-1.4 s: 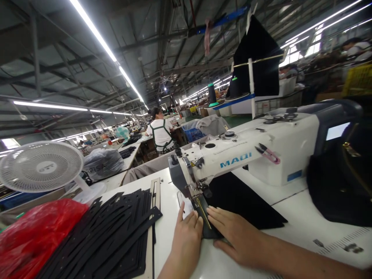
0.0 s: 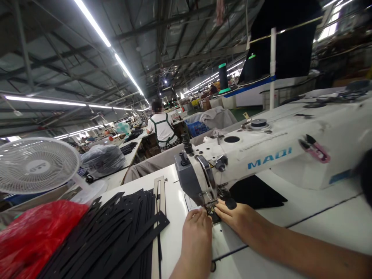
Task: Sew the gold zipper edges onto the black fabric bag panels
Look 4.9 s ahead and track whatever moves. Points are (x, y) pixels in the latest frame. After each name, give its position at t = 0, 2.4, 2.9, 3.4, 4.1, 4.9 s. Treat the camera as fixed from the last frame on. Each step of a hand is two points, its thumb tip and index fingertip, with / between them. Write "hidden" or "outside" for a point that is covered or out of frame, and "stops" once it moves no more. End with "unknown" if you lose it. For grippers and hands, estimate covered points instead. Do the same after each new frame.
black fabric panel with gold zipper: (247, 194) hidden hidden (289, 259) (285, 270) (270, 252)

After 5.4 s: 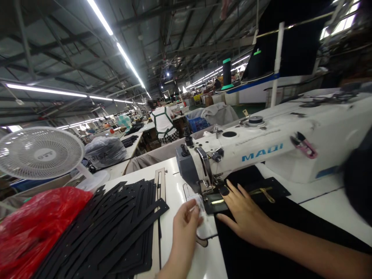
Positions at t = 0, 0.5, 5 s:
black fabric panel with gold zipper: (267, 229) outside hidden
left hand: (199, 209)/(200, 204) outside (272, 240)/(281, 250)

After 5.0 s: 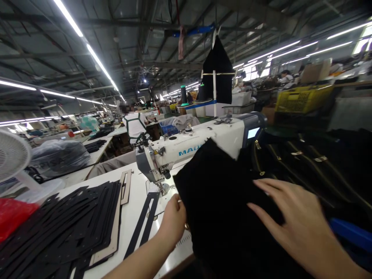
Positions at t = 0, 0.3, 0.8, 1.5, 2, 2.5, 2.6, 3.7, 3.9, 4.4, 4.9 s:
black fabric panel with gold zipper: (224, 209) (214, 227) (216, 216) (209, 213) (210, 218) (210, 216) (210, 219) (212, 214) (209, 210) (206, 211) (203, 214)
black slotted zipper trim strip: (143, 222) (143, 222) (143, 222) (143, 222) (143, 222) (143, 222) (143, 222) (143, 222) (143, 222) (143, 236) hidden
left hand: (187, 200)/(189, 203) (186, 214)/(179, 220) (174, 215)/(174, 214) (186, 244)/(171, 194) (188, 242)/(172, 194) (191, 244)/(172, 196) (192, 246)/(172, 195) (182, 233)/(180, 216) (178, 237)/(180, 237) (142, 270)/(141, 235) unknown

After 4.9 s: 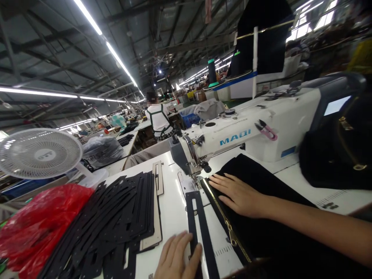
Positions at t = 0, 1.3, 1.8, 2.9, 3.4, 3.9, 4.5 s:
black fabric panel with gold zipper: (256, 213) (259, 217) (260, 214) (256, 191) (255, 193) (254, 197) (239, 186)
black slotted zipper trim strip: hidden (220, 227) (222, 224) (205, 209) (201, 206) (205, 212) (212, 208)
right hand: (221, 197)/(209, 184) (222, 207)/(210, 192) (221, 207)/(208, 193) (218, 202)/(205, 186) (216, 201)/(205, 187) (223, 199)/(212, 184) (211, 194)/(199, 182)

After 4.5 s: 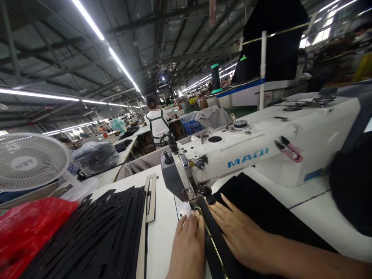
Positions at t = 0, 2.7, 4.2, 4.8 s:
black fabric panel with gold zipper: (253, 225) (257, 226) (242, 205) (240, 209)
black slotted zipper trim strip: (215, 244) (211, 237) (199, 215) (200, 219)
left hand: (198, 231)/(204, 218) (206, 258)/(216, 251) (200, 256)/(209, 255) (217, 267)/(220, 246)

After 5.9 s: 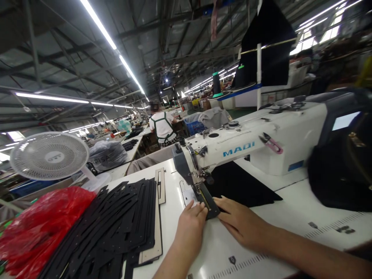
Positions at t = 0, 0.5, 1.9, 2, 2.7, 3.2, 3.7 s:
black fabric panel with gold zipper: (235, 186) (234, 181) (230, 178) stops
left hand: (201, 215)/(211, 210) (198, 204)/(209, 201) (199, 196)/(202, 197) (198, 196)/(202, 198) (196, 194)/(200, 196) stops
right hand: (222, 219)/(209, 217) (219, 209)/(206, 205) (208, 192)/(205, 197) (208, 193)/(204, 197) (206, 192)/(202, 198) (205, 192)/(200, 197) (206, 193)/(203, 198)

